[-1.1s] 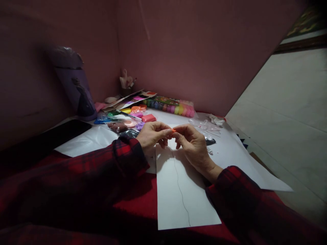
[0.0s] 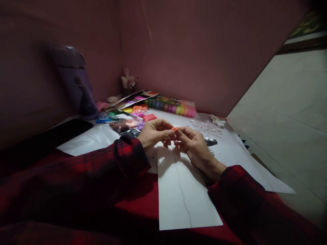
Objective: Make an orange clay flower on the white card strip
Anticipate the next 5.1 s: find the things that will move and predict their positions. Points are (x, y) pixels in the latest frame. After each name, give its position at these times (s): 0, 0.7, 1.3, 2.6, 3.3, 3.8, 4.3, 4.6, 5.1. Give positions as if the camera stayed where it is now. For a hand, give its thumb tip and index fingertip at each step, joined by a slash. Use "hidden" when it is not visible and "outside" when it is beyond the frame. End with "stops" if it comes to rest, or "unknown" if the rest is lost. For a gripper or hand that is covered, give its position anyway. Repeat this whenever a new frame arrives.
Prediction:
small orange clay piece: (175, 129) (173, 126) (176, 128) (176, 132) (185, 128) (176, 132) (176, 133) (188, 137) (175, 131)
left hand: (179, 131)/(174, 130) (178, 126)/(174, 128) (181, 129)/(176, 131) (171, 133)/(173, 134) (172, 133)/(175, 133) (174, 132)/(174, 133) (176, 132)/(175, 135) (182, 136)/(183, 135) (172, 130)/(175, 130)
right hand: (176, 130)/(173, 132) (178, 129)/(174, 131) (178, 128)/(175, 131) (178, 135)/(177, 132) (183, 130)/(183, 128) (175, 134)/(175, 137) (177, 134)/(175, 137) (183, 134)/(182, 138) (179, 129)/(175, 132)

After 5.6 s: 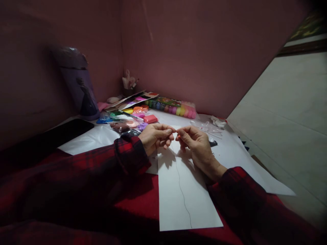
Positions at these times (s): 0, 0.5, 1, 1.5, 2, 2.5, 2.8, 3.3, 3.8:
small orange clay piece: (176, 132) (176, 132) (186, 138) (177, 135) (178, 133) (184, 132) (181, 130) (179, 129) (182, 132)
left hand: (172, 131)/(175, 132) (175, 132)/(176, 134) (180, 135)/(181, 135) (176, 130)/(177, 129) (177, 131)/(175, 132) (180, 134)/(186, 131) (179, 131)/(184, 130) (176, 127)/(181, 126) (178, 131)/(185, 128)
right hand: (179, 130)/(178, 134) (177, 132)/(175, 134) (182, 134)/(180, 138) (177, 130)/(175, 131) (183, 130)/(171, 129) (183, 132)/(173, 131) (183, 132)/(173, 133) (191, 138)/(170, 132) (191, 134)/(173, 135)

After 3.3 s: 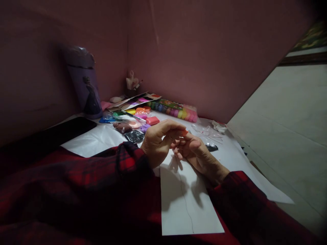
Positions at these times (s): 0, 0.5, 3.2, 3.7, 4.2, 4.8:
small orange clay piece: (185, 133) (188, 136) (165, 130) (165, 131) (158, 126) (159, 124)
left hand: (183, 132)/(187, 131) (185, 136)/(192, 133) (171, 129)/(172, 127) (174, 131)/(172, 128) (168, 126)/(168, 126) (169, 124)/(167, 124)

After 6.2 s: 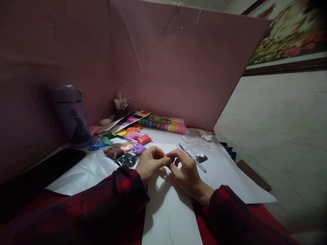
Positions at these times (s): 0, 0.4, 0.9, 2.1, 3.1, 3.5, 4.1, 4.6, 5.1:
left hand: (174, 158)/(164, 157) (171, 153)/(166, 155) (171, 152)/(167, 156) (174, 156)/(168, 154) (171, 153)/(165, 155) (173, 155)/(167, 156) (176, 159)/(171, 155) (174, 156)/(168, 154) (173, 152)/(167, 155)
right hand: (167, 160)/(166, 159) (168, 158)/(166, 158) (168, 158)/(167, 159) (170, 151)/(170, 154) (167, 158)/(168, 155) (168, 155)/(170, 158) (172, 151)/(173, 155) (169, 154)/(171, 155) (169, 158)/(167, 157)

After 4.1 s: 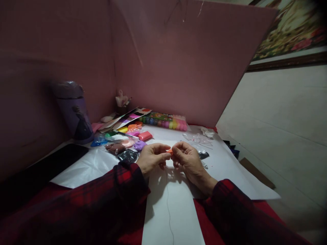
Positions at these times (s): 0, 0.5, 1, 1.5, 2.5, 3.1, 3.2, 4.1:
left hand: (176, 154)/(171, 151) (174, 151)/(169, 150) (173, 147)/(168, 151) (175, 151)/(169, 152) (174, 151)/(169, 152) (175, 151)/(169, 149) (175, 152)/(172, 149) (173, 148)/(168, 152)
right hand: (172, 146)/(174, 150) (170, 149)/(172, 151) (169, 153)/(168, 152) (171, 149)/(172, 150) (172, 146)/(174, 149) (172, 146)/(172, 149) (173, 146)/(174, 150) (170, 150)/(170, 150)

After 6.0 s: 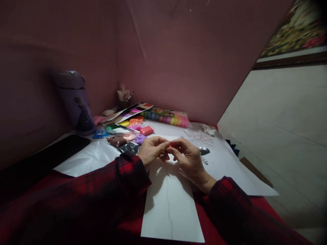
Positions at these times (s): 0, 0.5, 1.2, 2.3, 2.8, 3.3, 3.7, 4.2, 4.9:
right hand: (169, 148)/(170, 146) (170, 147)/(170, 145) (174, 142)/(175, 143) (171, 145)/(172, 144) (171, 144)/(171, 145) (171, 145)/(171, 145) (172, 145)/(172, 143) stops

